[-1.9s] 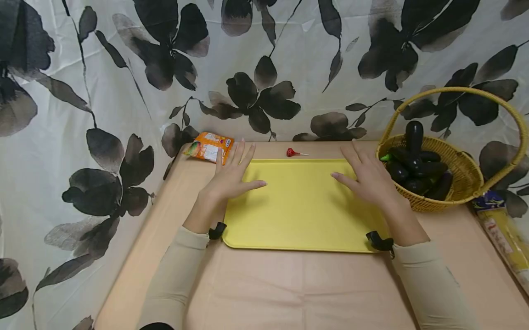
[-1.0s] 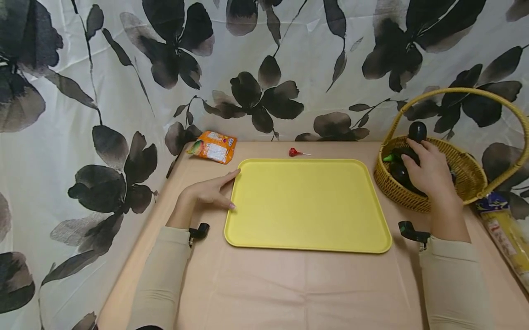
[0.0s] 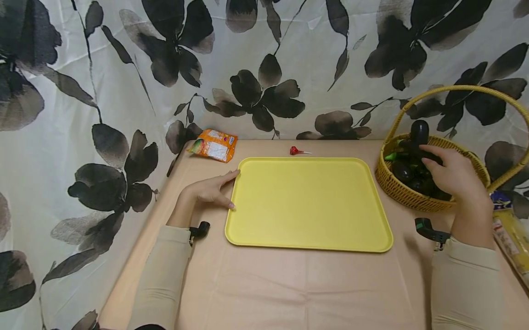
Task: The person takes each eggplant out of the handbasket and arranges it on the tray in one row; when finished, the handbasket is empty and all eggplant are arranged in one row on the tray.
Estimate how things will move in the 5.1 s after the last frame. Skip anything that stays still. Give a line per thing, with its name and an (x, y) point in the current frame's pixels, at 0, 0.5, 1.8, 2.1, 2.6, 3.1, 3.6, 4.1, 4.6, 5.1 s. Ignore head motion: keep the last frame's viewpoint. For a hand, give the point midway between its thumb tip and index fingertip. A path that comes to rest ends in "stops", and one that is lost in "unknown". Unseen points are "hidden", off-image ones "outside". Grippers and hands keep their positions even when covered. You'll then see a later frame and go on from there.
dark purple eggplant: (419, 156) (411, 155) (322, 156) (302, 166) (279, 183) (267, 188) (258, 190) stops
right hand: (423, 149) (416, 152) (319, 155) (296, 166) (270, 183) (258, 188) (249, 189) (248, 188) (256, 185) (295, 166)

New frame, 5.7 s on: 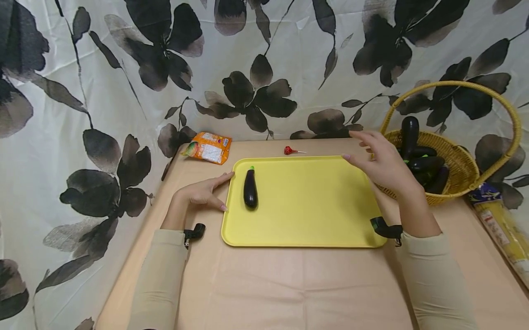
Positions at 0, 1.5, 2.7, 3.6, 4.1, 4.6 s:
dark purple eggplant: hidden (395, 163) (397, 159) (362, 150) (332, 150) (305, 157)
right hand: (347, 143) (387, 163) (397, 159) (359, 153) (328, 155) (303, 165)

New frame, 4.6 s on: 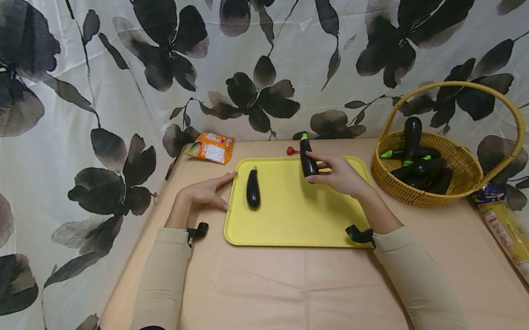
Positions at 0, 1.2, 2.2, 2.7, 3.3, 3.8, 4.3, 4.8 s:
dark purple eggplant: (308, 158) (271, 183) (264, 188) stops
right hand: (305, 165) (267, 188) (260, 193) (260, 192) (272, 184) (306, 163) (333, 149) (375, 137)

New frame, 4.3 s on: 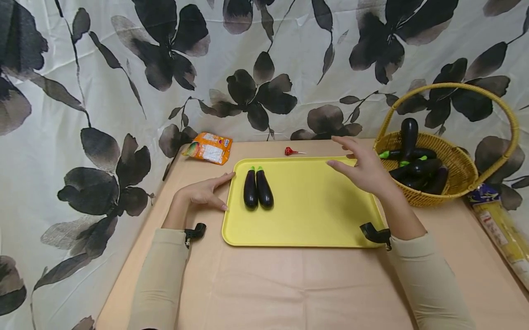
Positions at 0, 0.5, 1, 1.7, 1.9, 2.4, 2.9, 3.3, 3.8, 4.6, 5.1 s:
dark purple eggplant: (426, 166) (426, 166) (425, 163) (425, 159) (425, 159) (423, 160) (425, 160) (425, 158) (421, 158) (396, 153) (378, 159)
right hand: (331, 149) (372, 138) (401, 136) (417, 146) (418, 149) (419, 154) (420, 156) (421, 154) (420, 155) (395, 155) (380, 162)

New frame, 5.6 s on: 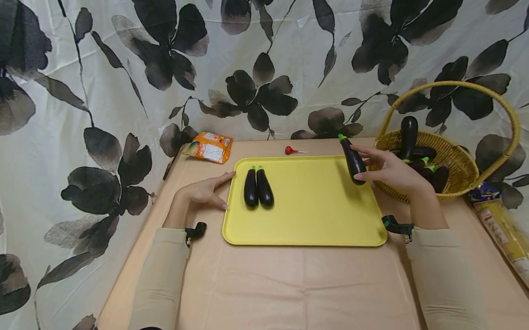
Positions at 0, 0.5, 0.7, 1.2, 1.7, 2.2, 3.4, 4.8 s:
dark purple eggplant: (353, 160) (327, 163) (316, 168) (300, 176) (288, 186) (283, 187) (277, 188) (278, 187)
right hand: (353, 162) (324, 164) (312, 169) (294, 179) (282, 188) (276, 189) (274, 190) (363, 132)

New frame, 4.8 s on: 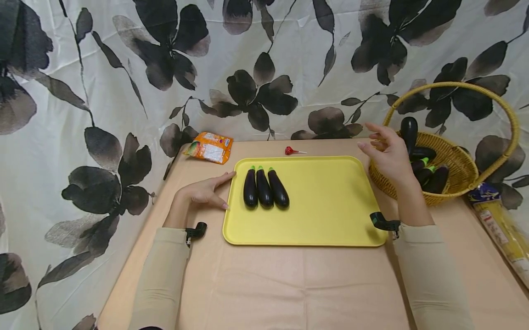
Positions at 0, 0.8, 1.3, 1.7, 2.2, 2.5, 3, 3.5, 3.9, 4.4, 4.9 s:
dark purple eggplant: (409, 135) (407, 136) (407, 136) (402, 140) (396, 143) (395, 144) (397, 151) (401, 155) (401, 154) (402, 151) (373, 151)
right hand: (363, 133) (399, 127) (407, 125) (406, 128) (398, 135) (399, 137) (401, 146) (406, 153) (404, 151) (404, 144) (376, 147)

